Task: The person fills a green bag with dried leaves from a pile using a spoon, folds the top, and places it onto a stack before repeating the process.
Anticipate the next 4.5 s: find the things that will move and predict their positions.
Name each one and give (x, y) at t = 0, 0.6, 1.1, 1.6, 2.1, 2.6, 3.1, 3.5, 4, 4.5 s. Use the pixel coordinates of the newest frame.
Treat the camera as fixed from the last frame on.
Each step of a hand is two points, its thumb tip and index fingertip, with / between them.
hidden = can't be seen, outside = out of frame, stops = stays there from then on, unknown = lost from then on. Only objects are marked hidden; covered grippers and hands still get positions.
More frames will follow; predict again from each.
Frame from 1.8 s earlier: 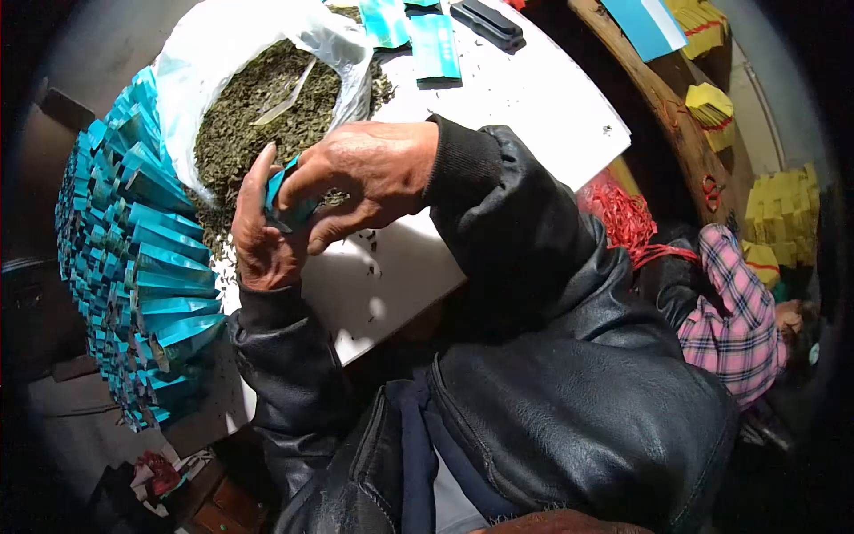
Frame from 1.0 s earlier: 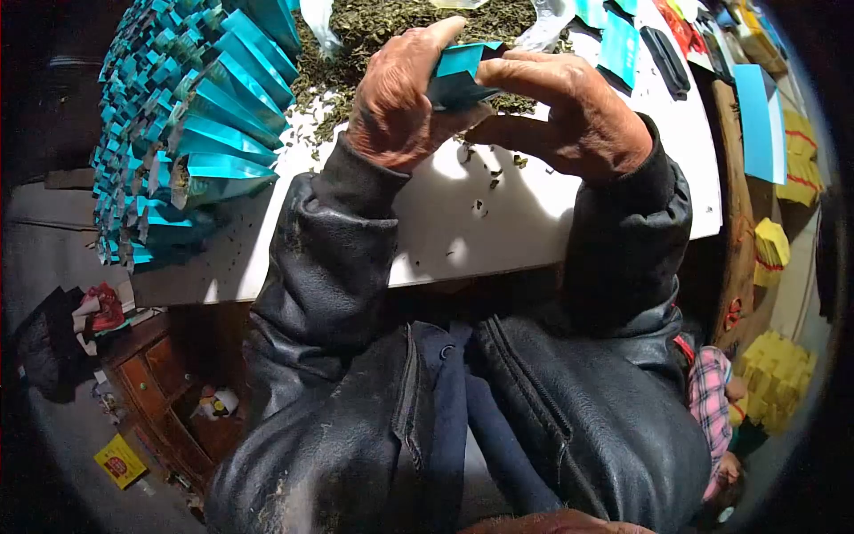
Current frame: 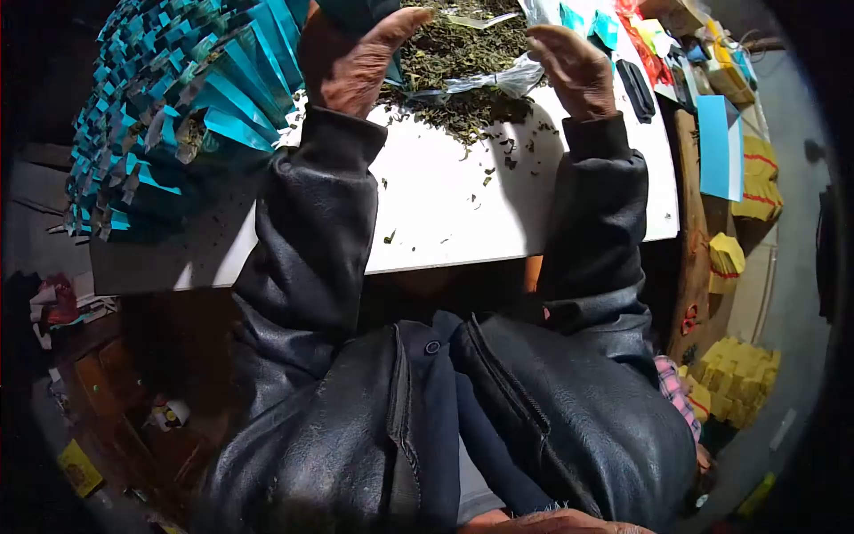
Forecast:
teal foil pouch: (358, 13) (355, 14) (358, 8) (383, 15) (392, 17) (400, 19) (421, 24) (437, 32) (439, 32) (432, 27)
clear plastic spoon: (482, 21) (479, 20) (472, 7) (511, 22) (519, 25) (480, 37) (486, 31) (513, 9) (493, 10) outside
left hand: (394, 28)/(403, 14) (406, 16)/outside (426, 11)/(396, 7) (442, 27)/(413, 9) (443, 34)/(410, 8) (446, 41)/(411, 18) (462, 54)/(426, 17) (466, 67)/(420, 5) stops
right hand: (529, 44)/(526, 29) (509, 34)/(506, 18) (499, 21)/(494, 16) (537, 14)/(538, 10) (547, 21)/(551, 20) (494, 29)/(493, 26) (497, 23)/(492, 27) (545, 4)/(534, 7) (512, 7)/(507, 9) outside

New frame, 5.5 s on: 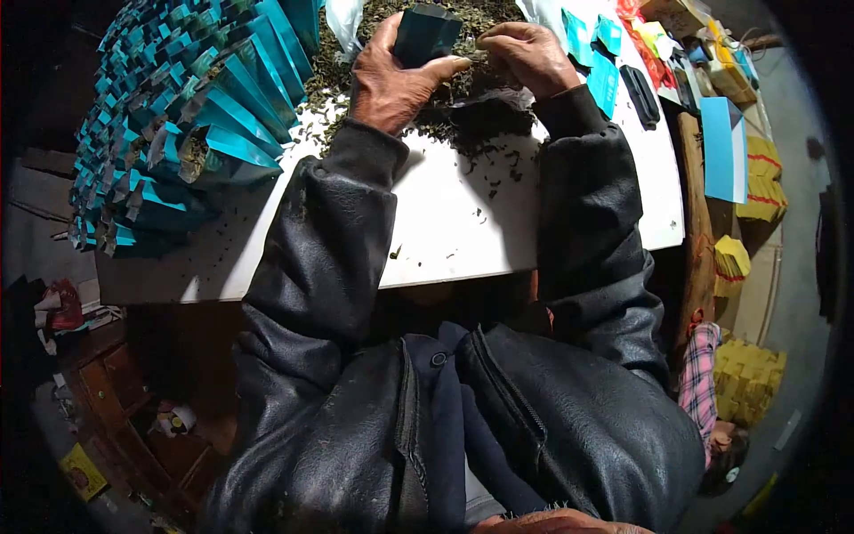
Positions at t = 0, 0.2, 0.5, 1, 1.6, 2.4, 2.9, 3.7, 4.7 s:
teal foil pouch: (426, 36) (426, 35) (435, 39) (441, 41) (416, 32) (413, 32) (407, 29) (422, 35) (415, 32)
clear plastic spoon: (470, 51) (482, 49) (507, 18) (482, 10) (524, 24) (456, 42) (446, 33) (463, 1) (467, 52)
left hand: (467, 62)/(429, 31) (468, 62)/(432, 26) (467, 73)/(421, 24) (471, 79)/(422, 23) (457, 57)/(412, 30) (454, 58)/(407, 22) (449, 51)/(398, 20) (459, 67)/(405, 22) (453, 59)/(411, 26)
right hand: (484, 38)/(476, 44) (503, 31)/(491, 35) (538, 13)/(524, 17) (521, 10)/(508, 10) (557, 17)/(558, 9) (473, 39)/(474, 36) (460, 17)/(450, 22) outside (483, 49)/(478, 59)

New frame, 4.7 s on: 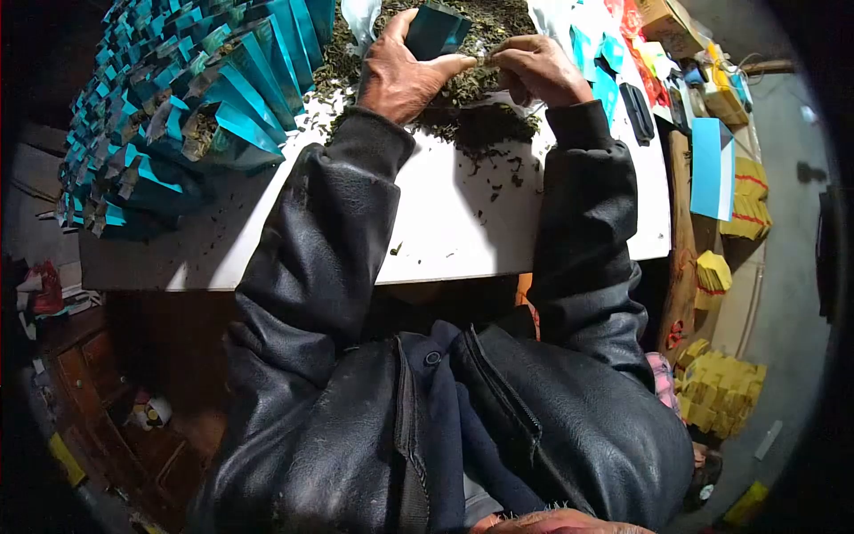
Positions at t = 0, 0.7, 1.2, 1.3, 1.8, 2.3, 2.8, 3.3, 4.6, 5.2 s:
teal foil pouch: (436, 32) (446, 36) (449, 34) (448, 32) (450, 35) (449, 38) (442, 45) (442, 59) (416, 49) (421, 50)
clear plastic spoon: (482, 57) (521, 25) (493, 6) (492, 4) (483, 6) (451, 11) (435, 18) (457, 32) (537, 59) (477, 57)
left hand: (472, 62)/(432, 26) (479, 72)/(438, 18) (480, 73)/(434, 20) (481, 72)/(437, 19) (489, 67)/(448, 13) (488, 75)/outside (487, 78)/outside (473, 113)/(453, 31) (460, 91)/(414, 16) (460, 91)/(422, 44)
right hand: (498, 56)/(491, 65) (559, 24)/(543, 23) (535, 10)/(515, 8) (535, 12)/(517, 6) (527, 14)/(514, 1) (492, 10)/outside (465, 33)/(467, 24) (493, 37)/(494, 27) (572, 39)/(569, 38) (470, 33)/(475, 31)

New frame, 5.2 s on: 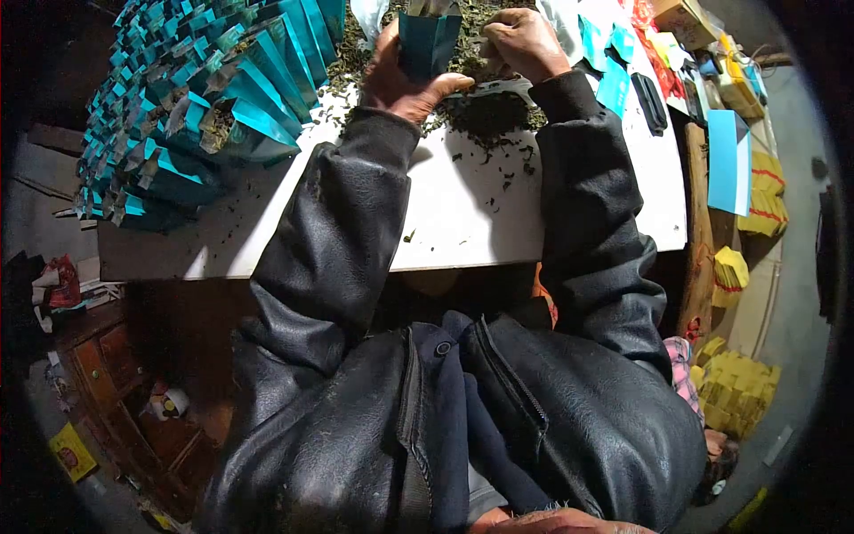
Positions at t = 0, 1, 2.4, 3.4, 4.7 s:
teal foil pouch: (428, 43) (449, 39) (467, 45) (457, 37) (454, 32)
clear plastic spoon: (486, 48) outside hidden outside outside
left hand: (469, 81)/(430, 37) (479, 76)/(440, 22) (478, 78)/(445, 5) (483, 73)/(438, 8) (489, 77)/outside
right hand: (478, 24)/(483, 23) outside (497, 34)/(494, 33) outside outside

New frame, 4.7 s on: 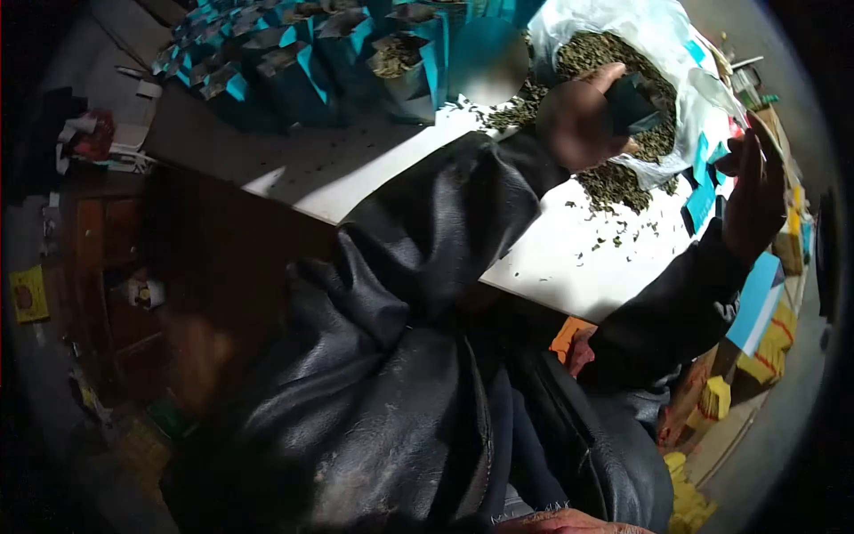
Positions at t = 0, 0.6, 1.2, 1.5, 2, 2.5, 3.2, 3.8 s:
teal foil pouch: (631, 104) (645, 119) (659, 137) (643, 185) (451, 253) (166, 149) (167, 97) (174, 87)
left hand: (637, 155)/(626, 66) (643, 154)/(638, 101) (650, 169)/(643, 108) (625, 207)/(620, 141) (456, 286)/(389, 177) (173, 166)/(175, 140) (181, 101)/(177, 98) (191, 96)/(178, 103)
right hand: (741, 139)/(737, 115) (707, 117)/(702, 98) (709, 141)/(710, 126) (701, 177)/(705, 159) (695, 196)/(700, 178) (690, 194)/(693, 176) (676, 193)/(679, 178) (675, 196)/(678, 179)

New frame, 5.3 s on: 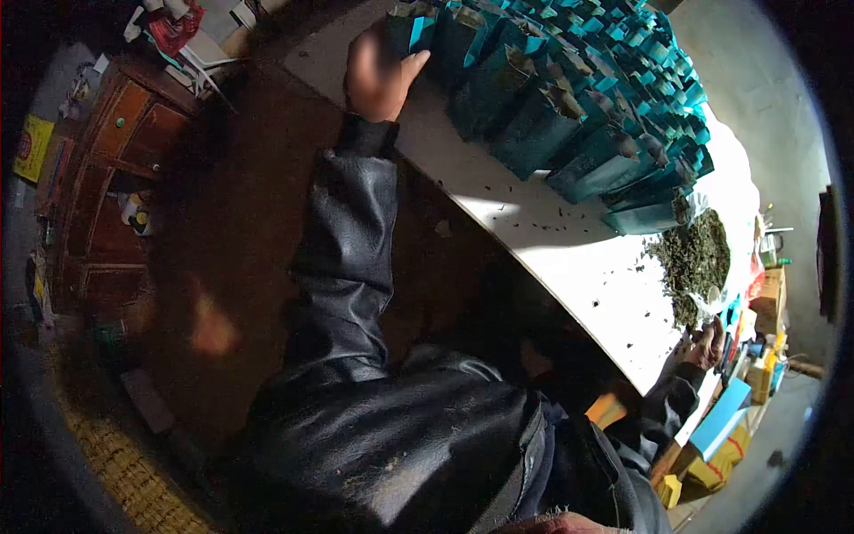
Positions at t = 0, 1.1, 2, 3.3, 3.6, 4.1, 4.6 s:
clear plastic spoon: hidden (739, 336) (735, 336) (737, 358) (738, 328) (744, 319) (726, 297)
teal foil pouch: hidden hidden (725, 341) (736, 342) (732, 308) (725, 273) (729, 319)
left hand: (421, 62)/(405, 40) (718, 377)/(741, 342) (705, 328)/(717, 317) (711, 334)/(724, 323) (726, 338)/(726, 312) (729, 294)/(725, 271) (733, 340)/(732, 327)
right hand: (712, 327)/(716, 316) (732, 355)/(736, 347) (733, 348)/(732, 344) (728, 369)/(729, 366) (724, 355)/(729, 350) (744, 332)/(746, 325) (741, 319)/(743, 309)

